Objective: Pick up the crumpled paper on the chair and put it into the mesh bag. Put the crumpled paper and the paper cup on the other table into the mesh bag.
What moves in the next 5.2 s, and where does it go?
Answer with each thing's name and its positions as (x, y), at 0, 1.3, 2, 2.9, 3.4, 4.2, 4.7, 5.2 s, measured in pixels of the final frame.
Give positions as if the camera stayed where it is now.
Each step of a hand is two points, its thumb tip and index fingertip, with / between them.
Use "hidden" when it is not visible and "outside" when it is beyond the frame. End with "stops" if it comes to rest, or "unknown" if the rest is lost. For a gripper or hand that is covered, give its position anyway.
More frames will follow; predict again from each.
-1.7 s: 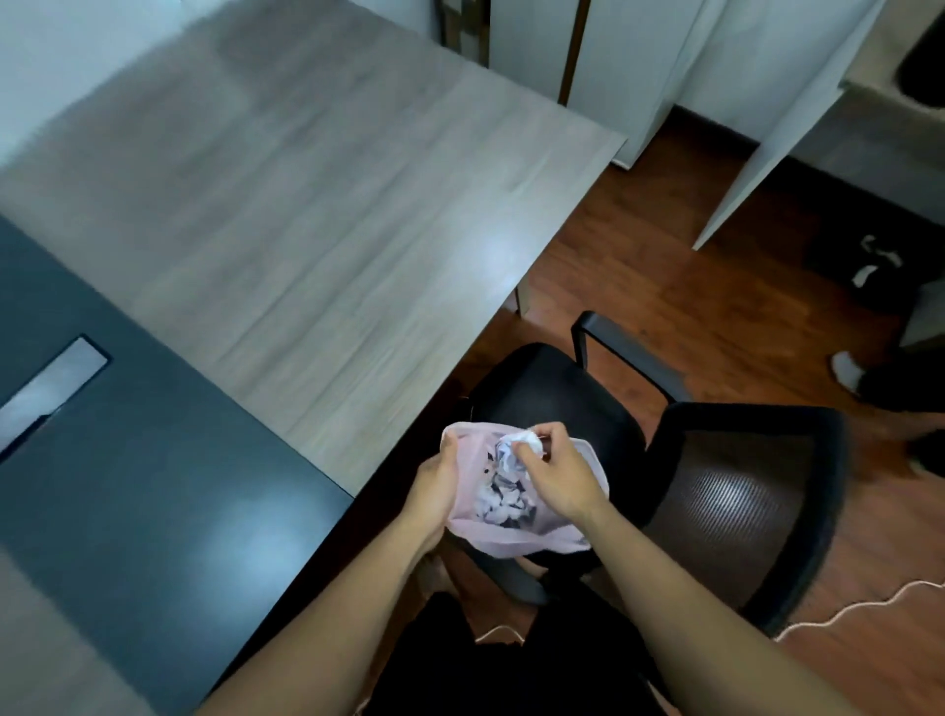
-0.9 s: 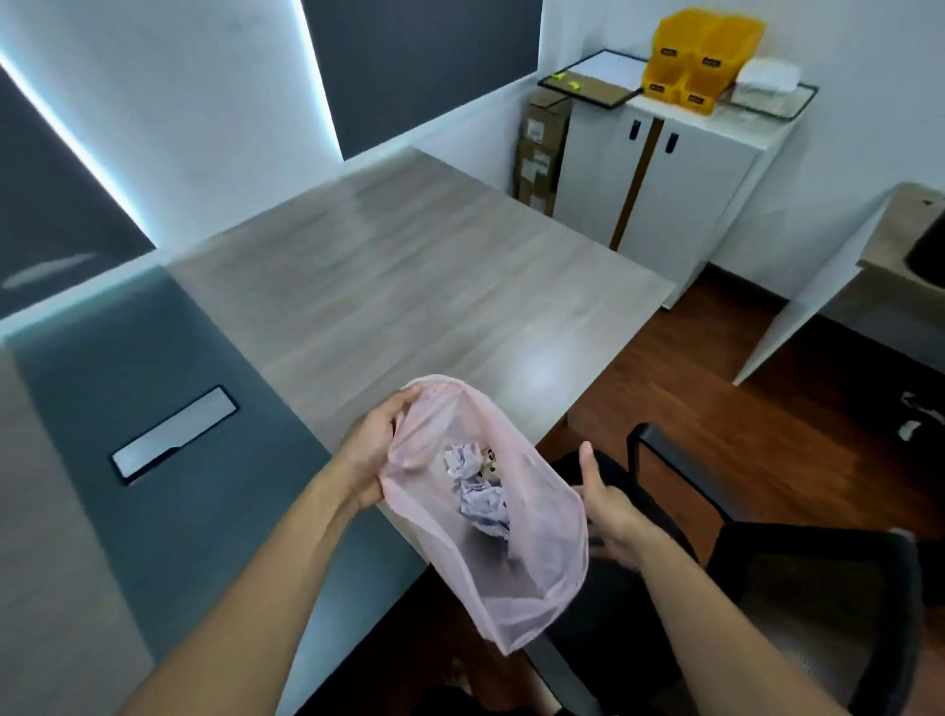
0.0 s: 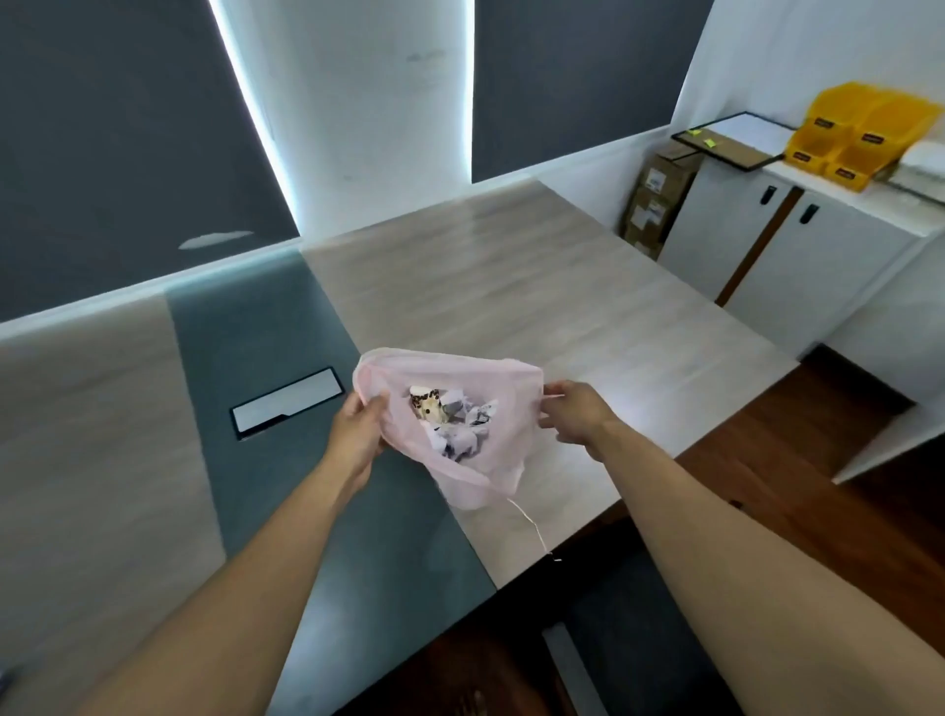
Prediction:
pink mesh bag: (450, 424) (447, 446) stops
black office chair: (650, 627) (650, 627) outside (827, 636) (773, 546) (752, 504) (737, 498) (724, 499)
left hand: (382, 397)/(389, 388) (627, 696)/(589, 673) outside (798, 704)/(771, 682) (729, 591)/(710, 597) (699, 518)/(685, 544) (703, 522)/(693, 533) (548, 539)/(554, 546)
right hand: (547, 408)/(535, 398) (810, 669)/(790, 674) outside (830, 667)/(835, 681) (764, 560)/(779, 578) (725, 489)/(735, 503) (723, 493)/(733, 502) (636, 437)/(645, 451)

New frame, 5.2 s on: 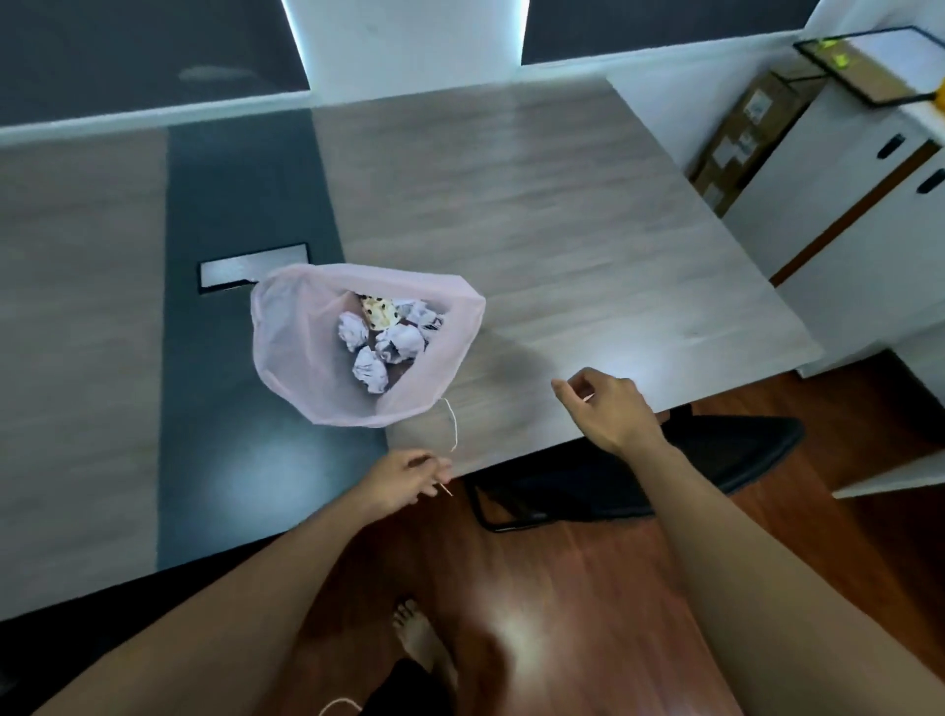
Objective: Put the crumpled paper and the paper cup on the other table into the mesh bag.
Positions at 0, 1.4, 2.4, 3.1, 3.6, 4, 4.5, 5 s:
pink mesh bag: (363, 343) (97, 410) outside outside outside outside outside outside
left hand: (439, 460)/(447, 469) outside outside outside outside outside outside outside
right hand: (554, 381)/(567, 399) (60, 290)/(135, 308) outside outside outside outside outside outside

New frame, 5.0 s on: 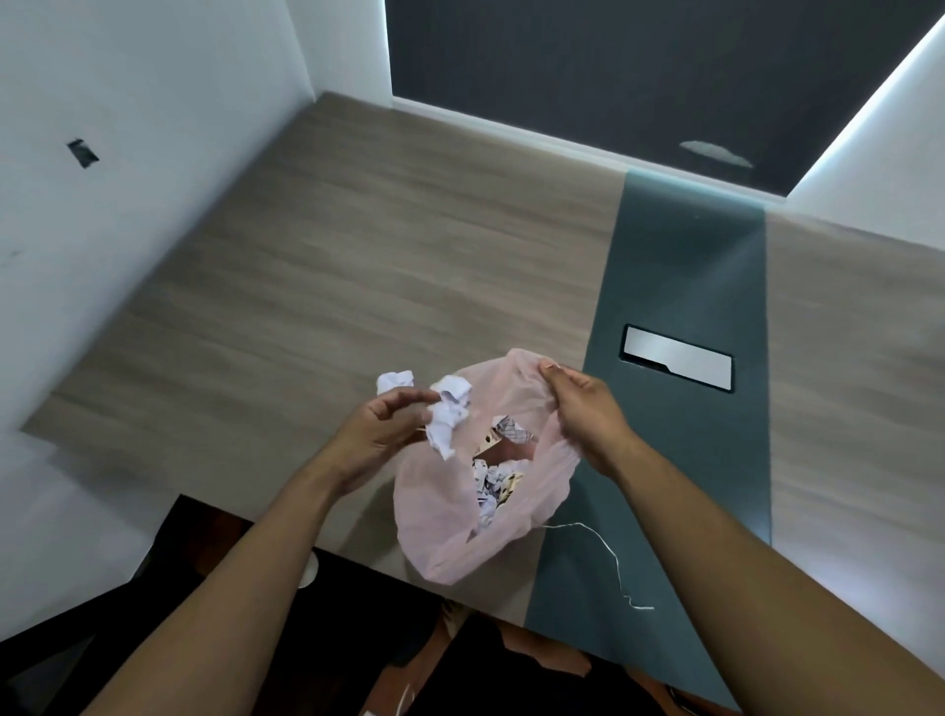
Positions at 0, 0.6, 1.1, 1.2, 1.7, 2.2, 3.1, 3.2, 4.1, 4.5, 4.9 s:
pink mesh bag: (484, 466) (486, 456) (481, 465) (481, 466) (477, 472) (466, 449) (421, 490) (400, 496) (323, 476) stops
black office chair: (207, 620) (207, 620) (207, 620) (207, 620) (207, 620) (207, 620) (207, 620) (207, 620) (207, 620) (207, 620) (257, 619)
crumpled white paper: (446, 413) (499, 464) hidden hidden hidden hidden hidden hidden hidden hidden hidden
crumpled white paper: (394, 384) (394, 384) (402, 405) (399, 427) (464, 438) hidden hidden hidden hidden hidden hidden
left hand: (431, 417)/(437, 401) (454, 397)/(463, 417) (407, 419)/(396, 418) (403, 444)/(399, 434) (462, 423)/(473, 422) (478, 454)/(465, 435) (264, 589)/(270, 489) (255, 594)/(247, 490) (169, 533)/(183, 484) (122, 681)/(133, 611) outside
right hand: (543, 361)/(525, 375) (545, 347)/(529, 359) (545, 355)/(529, 370) (548, 358)/(531, 373) (520, 361)/(506, 372) (516, 352)/(500, 360) (531, 378)/(507, 378) (514, 380)/(487, 380) (425, 471)/(421, 469) (399, 585)/(402, 582) outside

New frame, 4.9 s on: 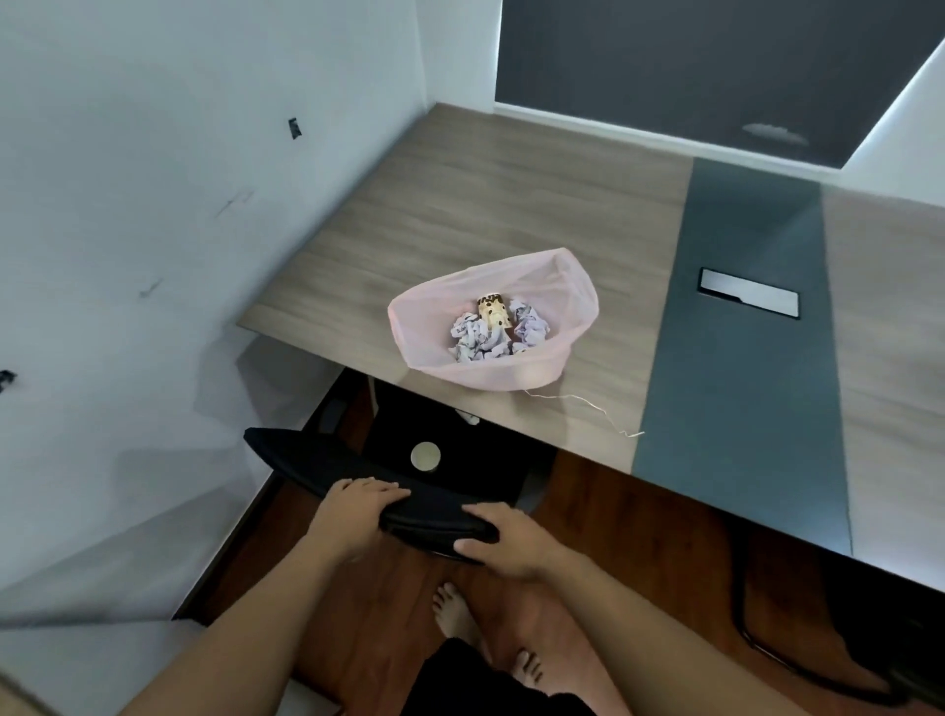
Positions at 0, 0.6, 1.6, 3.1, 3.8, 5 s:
pink mesh bag: (495, 320) (495, 320) (495, 320) (364, 393) (369, 442) (386, 464)
black office chair: (406, 472) (410, 525) (397, 598) stops
crumpled white paper: (470, 418) (470, 418) (470, 418) (470, 418) (470, 418) (471, 496)
left hand: (392, 521)/(412, 480) (361, 614)/(402, 579) (374, 675)/(381, 634) (268, 418)/(286, 422) (317, 461)/(328, 473) (301, 489)/(321, 489)
right hand: (452, 539)/(467, 511) (483, 629)/(474, 582) (474, 612)/(480, 607) (417, 335)/(411, 347) (407, 401)/(405, 410) (475, 524)/(463, 511)

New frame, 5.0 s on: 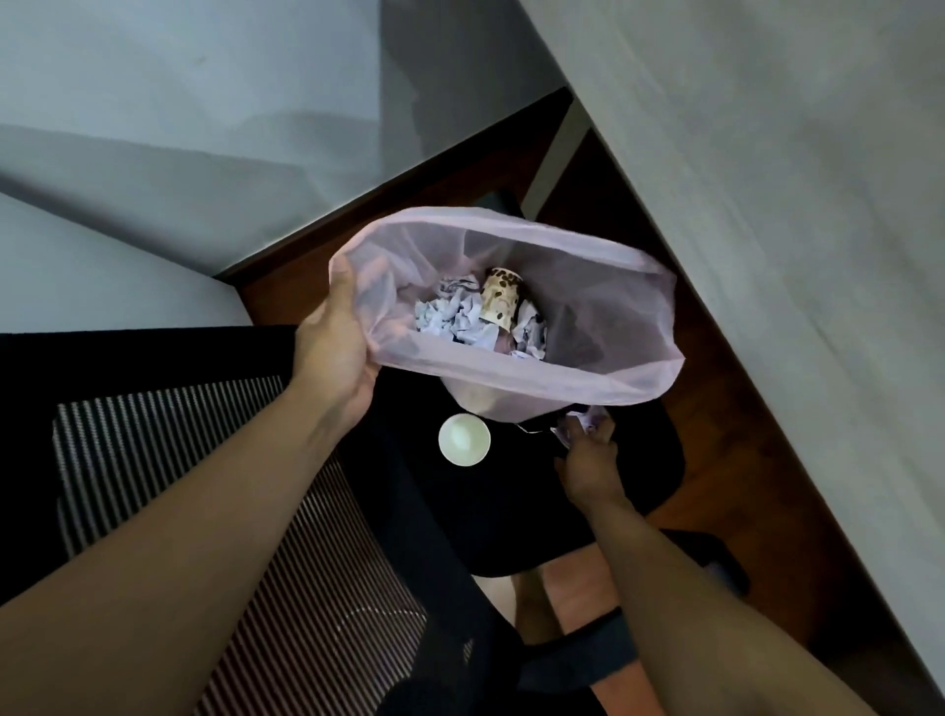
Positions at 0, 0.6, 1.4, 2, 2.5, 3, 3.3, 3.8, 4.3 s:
pink mesh bag: (505, 313) (516, 331) (513, 336) (514, 338) (514, 344) (454, 401) (306, 566) (721, 382) hidden
crumpled white paper: (583, 424) (459, 482) hidden hidden hidden hidden hidden hidden hidden
patterned paper cup: (464, 438) (464, 438) (464, 438) (451, 451) (492, 365) (500, 358) outside stops
left hand: (345, 264)/(382, 281) (366, 282)/(394, 330) (361, 308)/(392, 353) (375, 312)/(383, 392) (368, 332)/(363, 401) (267, 240)/(255, 392) unknown
right hand: (561, 459)/(557, 428) (460, 500)/(434, 454) (463, 498)/(456, 494) (450, 495)/(453, 481) (521, 415)/(528, 419) (539, 498)/(541, 408) (530, 515)/(754, 348) outside unknown

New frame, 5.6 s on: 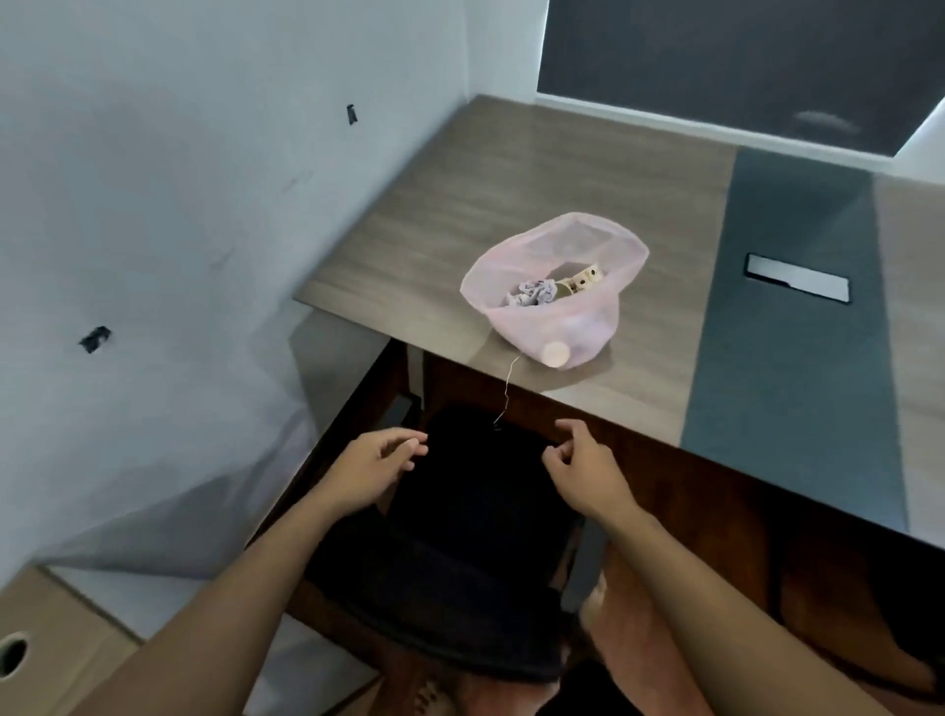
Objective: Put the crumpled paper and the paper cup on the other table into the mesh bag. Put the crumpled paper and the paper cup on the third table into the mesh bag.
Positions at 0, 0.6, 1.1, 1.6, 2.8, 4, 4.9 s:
pink mesh bag: (555, 289) (555, 289) (555, 289) (555, 289) (555, 289) (546, 298) (437, 229)
black office chair: (458, 546) (432, 543) (449, 516) (472, 447) (490, 382) (516, 382) (516, 382)
left hand: (413, 439)/(428, 437) (394, 583)/(395, 579) (401, 559)/(404, 557) (436, 468)/(434, 473) (472, 370)/(459, 376) (478, 288)/(489, 299) (326, 257)/(325, 232)
right hand: (548, 447)/(557, 423) (445, 603)/(465, 619) (466, 580)/(480, 603) (491, 484)/(505, 503) (522, 377)/(537, 399) (603, 234)/(625, 246) (491, 80)/(480, 102)

